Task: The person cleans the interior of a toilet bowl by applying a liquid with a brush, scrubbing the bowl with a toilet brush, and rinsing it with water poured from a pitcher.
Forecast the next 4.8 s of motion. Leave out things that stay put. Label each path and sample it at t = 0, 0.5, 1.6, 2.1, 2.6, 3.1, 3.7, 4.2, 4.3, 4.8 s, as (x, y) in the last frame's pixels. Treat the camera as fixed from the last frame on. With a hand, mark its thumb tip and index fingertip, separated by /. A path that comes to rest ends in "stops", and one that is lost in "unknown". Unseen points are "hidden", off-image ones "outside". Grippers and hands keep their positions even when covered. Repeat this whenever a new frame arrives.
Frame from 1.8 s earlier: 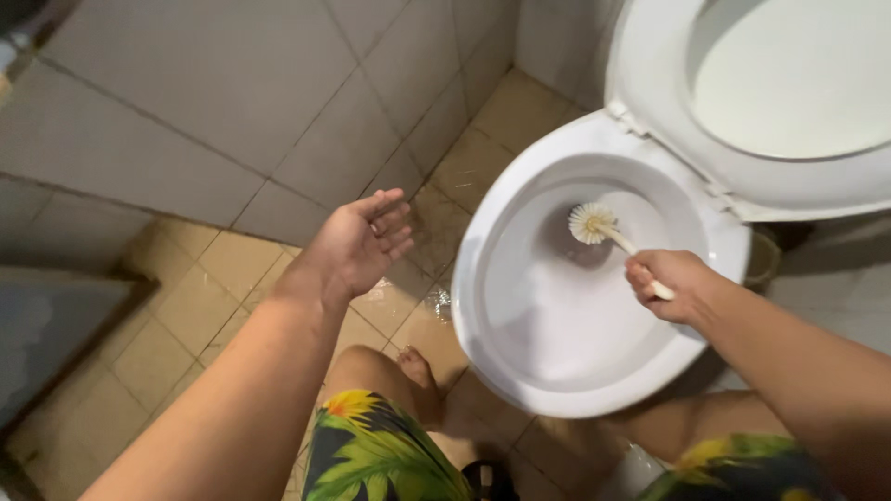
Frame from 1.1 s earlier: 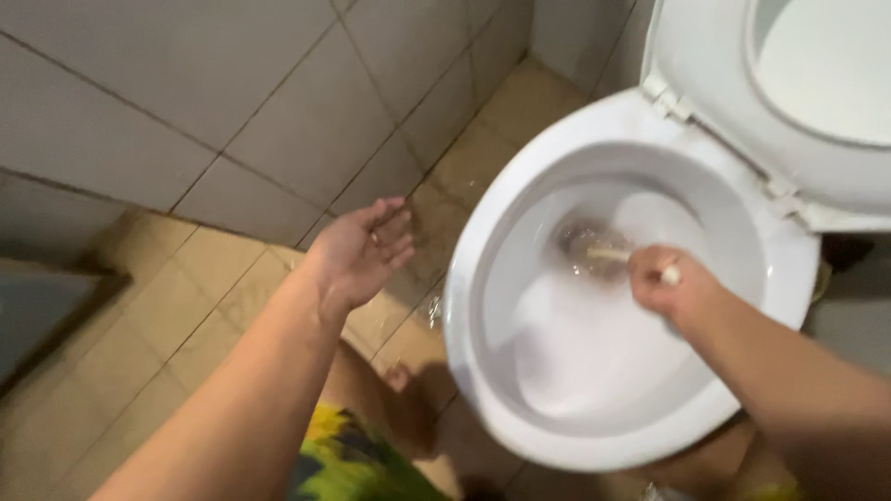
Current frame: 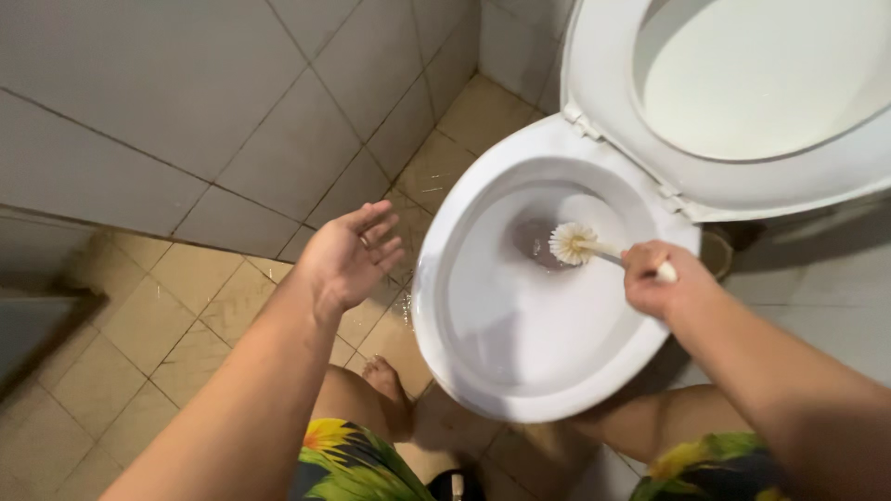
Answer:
white toilet brush: (607, 253) (664, 297) (611, 280) (579, 268) (601, 271) (636, 319) (656, 302) (666, 271) (663, 308) (665, 336)
left hand: (367, 207)/(389, 207) (302, 212)/(332, 210) (314, 218)/(345, 218) (359, 209)/(366, 193) (338, 221)/(350, 206) (288, 213)/(311, 197) (285, 220)/(310, 203) (289, 220)/(313, 206) (285, 223)/(311, 209) (290, 218)/(320, 204)
right hand: (638, 245)/(638, 246) (716, 337)/(689, 304) (672, 297)/(653, 291) (635, 292)/(626, 289) (660, 298)/(630, 274) (674, 336)/(687, 342) (697, 356)/(692, 352) (702, 306)/(724, 316) (686, 334)/(712, 350) (694, 359)/(713, 367)

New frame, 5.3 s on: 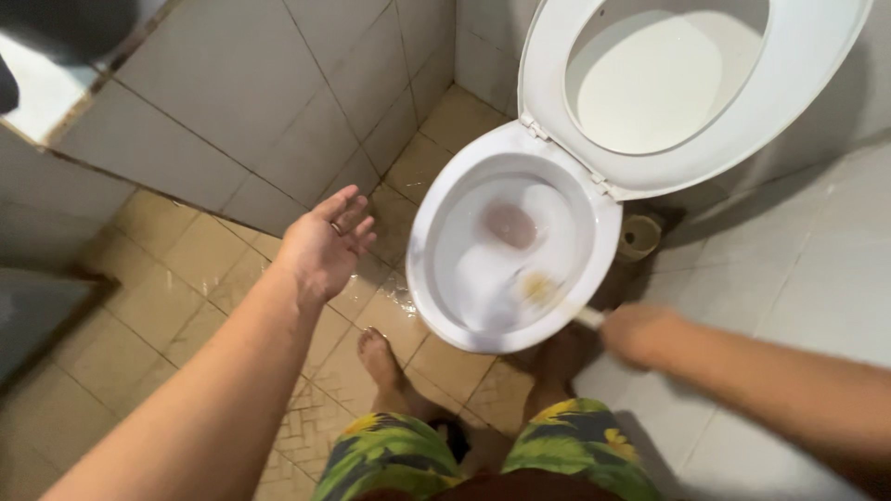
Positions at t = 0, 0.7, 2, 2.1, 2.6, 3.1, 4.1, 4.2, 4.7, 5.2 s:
white toilet brush: (588, 317) (580, 289) (548, 221) (558, 213) (548, 229) (556, 237) (551, 227) (558, 229) (566, 209) (565, 234)
left hand: (341, 194)/(355, 189) (355, 202)/(369, 197) (377, 216)/(375, 205) (372, 214)/(370, 203) (379, 198)/(382, 188) (379, 205)/(379, 194) (378, 200)/(382, 192) (377, 197)/(381, 186) (368, 206)/(371, 199) (374, 202)/(376, 194)
right hand: (623, 340)/(617, 329) (613, 324)/(602, 314) (561, 230)/(563, 230) (572, 221)/(576, 221) (558, 238)/(559, 240) (585, 257)/(590, 257) (557, 228)/(558, 230) (566, 227)/(568, 230) (580, 205)/(573, 210) (584, 226)/(574, 230)

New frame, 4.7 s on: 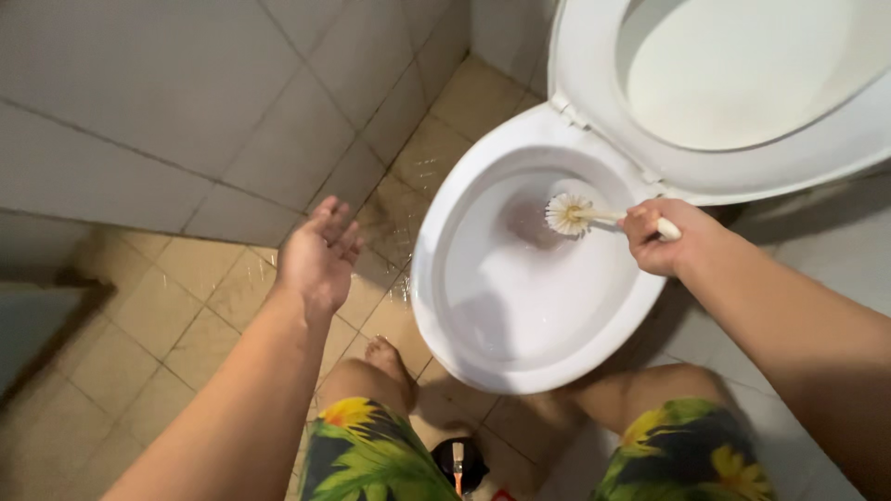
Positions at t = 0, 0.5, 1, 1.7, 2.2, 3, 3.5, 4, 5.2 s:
white toilet brush: (613, 217) (609, 248) (584, 254) (580, 299) (570, 289) (552, 283) (561, 230) (559, 320) (672, 332)
left hand: (324, 210)/(335, 198) (333, 204)/(341, 190) (335, 210)/(347, 196) (322, 204)/(335, 190) (317, 210)/(332, 195) (318, 215)/(339, 202) (312, 216)/(333, 203) (295, 221)/(318, 205) (321, 235)/(340, 220)
right hand: (634, 213)/(623, 218) (636, 240)/(621, 244) (592, 259)/(598, 268) (638, 333)/(629, 330) (632, 330)/(626, 325) (577, 331)/(590, 336) (572, 262)/(581, 268) (603, 345)/(619, 355) (723, 365)/(718, 362)

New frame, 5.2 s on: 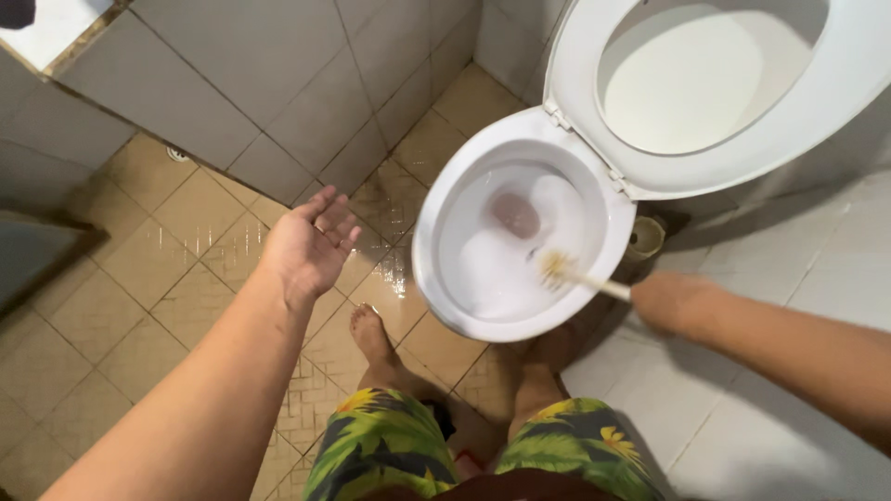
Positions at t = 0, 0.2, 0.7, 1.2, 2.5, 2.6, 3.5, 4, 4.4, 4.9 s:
white toilet brush: (613, 289) (605, 286) (638, 250) (632, 274) (533, 313) (516, 292) (533, 378) (634, 356) (735, 321) (739, 248)
left hand: (318, 200)/(333, 190) (333, 196)/(350, 187) (361, 189)/(372, 181) (374, 174)/(384, 166) (344, 184)/(368, 181) (334, 186)/(359, 186) (327, 209)/(356, 209) (399, 176)/(423, 178) (484, 148)/(496, 155) (518, 128)/(523, 133)
right hand: (651, 312)/(649, 312) (618, 297)/(620, 302) (673, 277)/(671, 277) (664, 286)/(661, 290) (553, 339)/(560, 347) (536, 315)/(540, 330) (550, 407)/(556, 419) (646, 378)/(626, 380) (716, 361)/(702, 356) (746, 269)/(736, 268)

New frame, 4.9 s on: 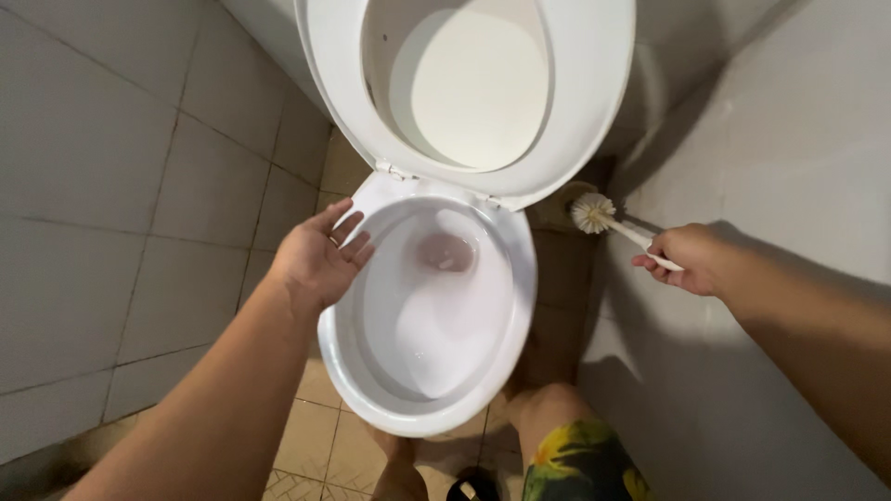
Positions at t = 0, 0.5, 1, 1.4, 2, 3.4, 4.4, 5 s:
white toilet brush: (631, 235) (611, 189) (597, 188) stops
left hand: (335, 208)/(353, 203) (373, 219)/(387, 210) (344, 214)/(366, 204) (184, 269)/(228, 249) outside outside outside outside
right hand: (653, 248)/(647, 246) (635, 192)/(632, 192) (666, 216)/(663, 216) (420, 237)/(418, 241) outside outside outside outside

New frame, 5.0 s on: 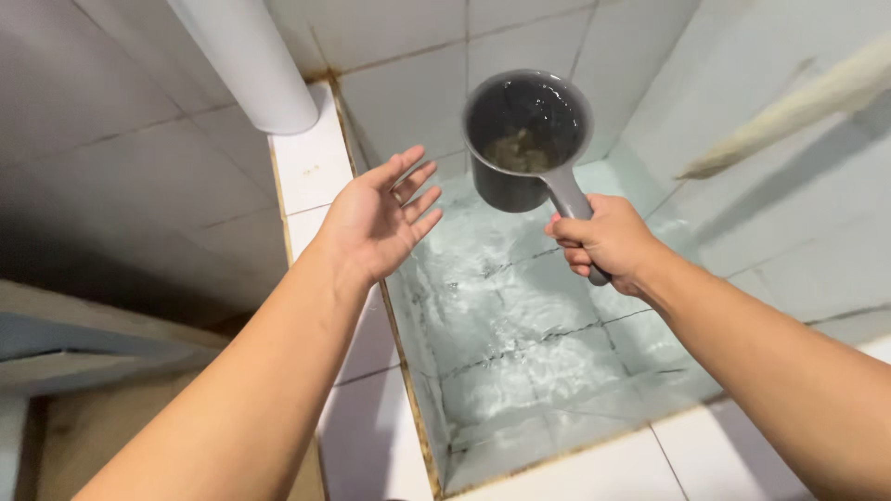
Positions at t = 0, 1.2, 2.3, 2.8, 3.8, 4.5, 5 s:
gray plastic water dipper: (529, 143) outside outside outside (762, 364) (644, 203) (590, 246)
left hand: (400, 158)/(426, 149) outside outside outside (403, 233)/(453, 234) (415, 123)/(440, 124) (403, 107)/(425, 108)
right hand: (554, 227)/(558, 226) outside outside outside (744, 478)/(714, 474) (647, 238)/(650, 253) (595, 281)/(599, 287)

